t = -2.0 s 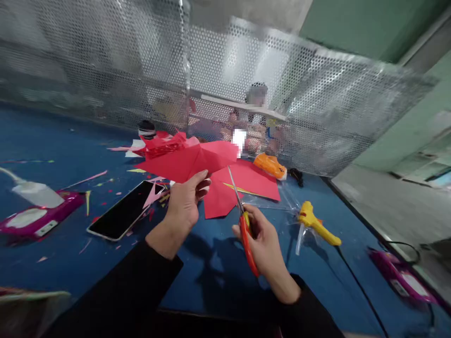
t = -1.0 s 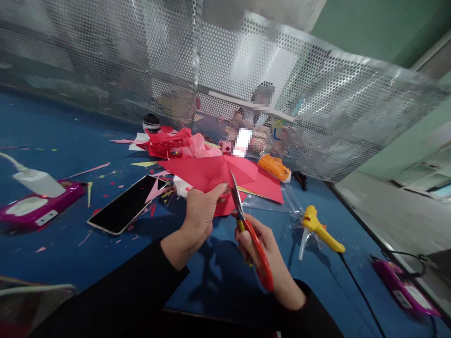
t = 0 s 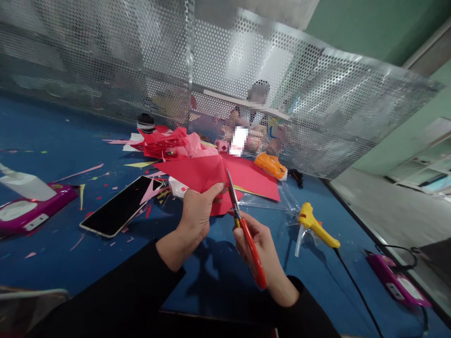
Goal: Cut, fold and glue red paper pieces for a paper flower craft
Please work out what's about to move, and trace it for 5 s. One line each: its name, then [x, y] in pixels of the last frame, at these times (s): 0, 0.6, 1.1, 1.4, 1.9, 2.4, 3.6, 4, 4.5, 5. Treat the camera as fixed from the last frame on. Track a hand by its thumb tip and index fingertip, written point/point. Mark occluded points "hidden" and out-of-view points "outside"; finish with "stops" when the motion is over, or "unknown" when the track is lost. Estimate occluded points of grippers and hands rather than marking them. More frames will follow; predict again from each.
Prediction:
scissors with red and yellow handles: [242, 223] [243, 223] [258, 229] [262, 233] [262, 240] stops
creased red paper piece: [204, 173] [208, 171] [213, 188] [215, 191] [217, 201] [217, 204] [214, 207] [213, 209] [216, 202] [217, 203]
left hand: [226, 182]/[225, 184] [223, 177]/[223, 182] [214, 171]/[206, 166] [213, 191]/[204, 181] [221, 204]/[221, 190] [221, 209]/[224, 198] [221, 202]/[214, 206] [220, 199]/[214, 207] [225, 199]/[219, 202] [223, 204]/[221, 200]
right hand: [230, 228]/[225, 219] [232, 225]/[230, 224] [246, 238]/[243, 223] [253, 244]/[248, 227] [256, 258]/[245, 233] [257, 258]/[253, 257] [254, 255]/[243, 250] [254, 256]/[241, 247] stops

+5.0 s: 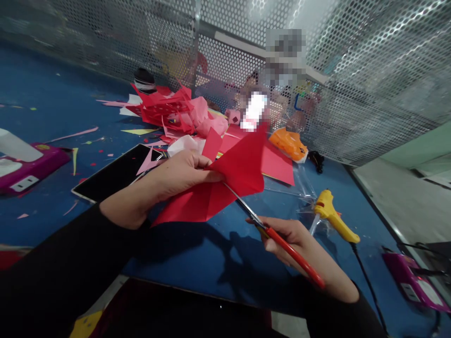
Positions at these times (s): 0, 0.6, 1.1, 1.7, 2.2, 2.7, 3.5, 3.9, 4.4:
scissors with red and yellow handles: [266, 229] [265, 228] [265, 228] [288, 221] [268, 209] [267, 216] [261, 183] [266, 185] [273, 197]
creased red paper piece: [220, 181] [220, 180] [222, 179] [208, 162] [228, 200] [229, 212] [220, 204] [217, 221] [219, 232]
left hand: [228, 183]/[225, 178] [226, 180]/[219, 181] [228, 176]/[223, 179] [218, 157]/[214, 159] [236, 194]/[226, 200] [236, 217]/[232, 211] [236, 207]/[225, 203] [236, 224]/[226, 216] [234, 232]/[231, 228]
right hand: [259, 244]/[243, 229] [259, 242]/[245, 232] [258, 242]/[246, 234] [290, 245]/[266, 215] [245, 205]/[255, 203] [253, 207]/[264, 226] [265, 191]/[267, 189] [258, 216]/[258, 196] [244, 232]/[235, 227]

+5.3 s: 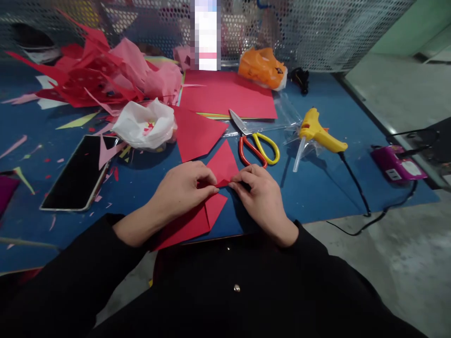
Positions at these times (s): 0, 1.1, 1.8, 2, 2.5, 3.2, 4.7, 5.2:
creased red paper piece: [210, 195] [212, 191] [217, 182] [218, 181] [219, 177] [218, 178] [217, 178] [216, 181]
left hand: [216, 187]/[213, 188] [216, 181]/[209, 188] [226, 202]/[221, 186] [227, 207]/[220, 184] [224, 207]/[220, 185] [222, 206]/[217, 190] [215, 211]/[218, 189] [207, 198]/[214, 180]
right hand: [231, 181]/[230, 183] [232, 179]/[233, 181] [231, 179]/[234, 181] [236, 178]/[236, 180] [225, 207]/[218, 184] [229, 211]/[227, 185] [221, 211]/[218, 186] [226, 216]/[222, 189]

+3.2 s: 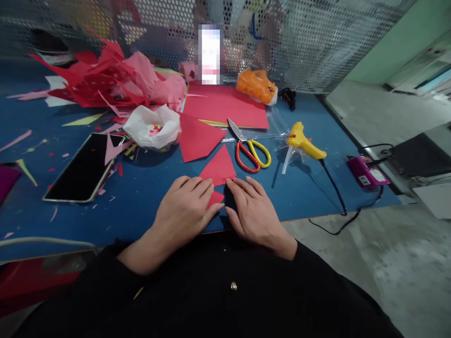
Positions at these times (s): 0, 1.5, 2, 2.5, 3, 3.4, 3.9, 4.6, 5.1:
creased red paper piece: [216, 178] [216, 179] [215, 181] [203, 200] [206, 203] stops
left hand: [220, 202]/[216, 188] [214, 207]/[217, 187] [209, 191]/[215, 177] [252, 173]/[244, 184] [226, 122]/[219, 127] [163, 74]/[153, 92] [204, 116]/[201, 137] [201, 111]/[213, 146] [206, 123]/[212, 139]
right hand: [227, 207]/[225, 184] [220, 207]/[217, 184] [225, 210]/[221, 186] [221, 217]/[217, 201] [253, 199]/[242, 193] [250, 166]/[241, 164] [219, 130]/[211, 127] [212, 135]/[210, 144] [324, 73]/[329, 79]

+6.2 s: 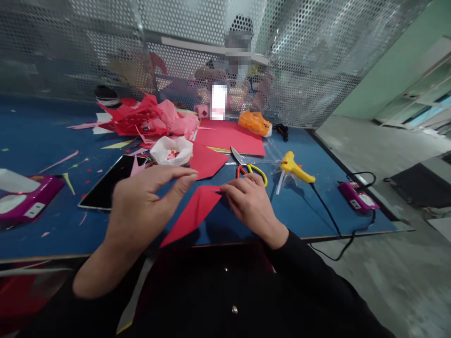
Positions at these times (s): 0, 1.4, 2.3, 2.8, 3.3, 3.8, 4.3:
creased red paper piece: [197, 208] [215, 197] [214, 201] [214, 204] stops
left hand: [192, 174]/[196, 172] [204, 210]/[209, 207] [206, 210]/[208, 208] [203, 210]/[204, 210] [201, 207]/[201, 210] [192, 207]/[194, 203] [190, 204]/[193, 204]
right hand: [229, 191]/[221, 189] [228, 215]/[225, 218] [217, 226]/[228, 223] [215, 204]/[214, 206] [216, 203]/[214, 206] stops

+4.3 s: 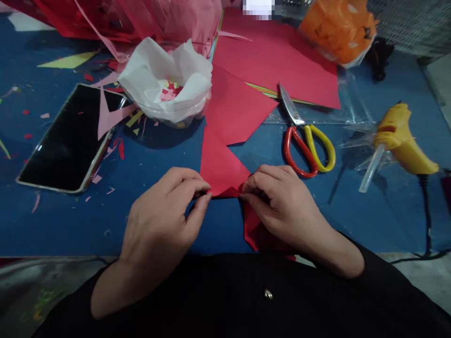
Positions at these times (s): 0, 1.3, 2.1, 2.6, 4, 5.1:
creased red paper piece: [233, 182] [236, 182] [236, 185] [232, 184] [248, 195] [240, 187]
left hand: [204, 192]/[209, 190] [229, 211]/[238, 197] [231, 233]/[235, 205] [222, 230]/[230, 205] [241, 233]/[250, 205] [245, 241]/[250, 207]
right hand: [246, 190]/[246, 198] [249, 191]/[248, 196] [240, 242]/[239, 201] [236, 239]/[239, 199] [257, 254]/[255, 221] [243, 241]/[250, 192]

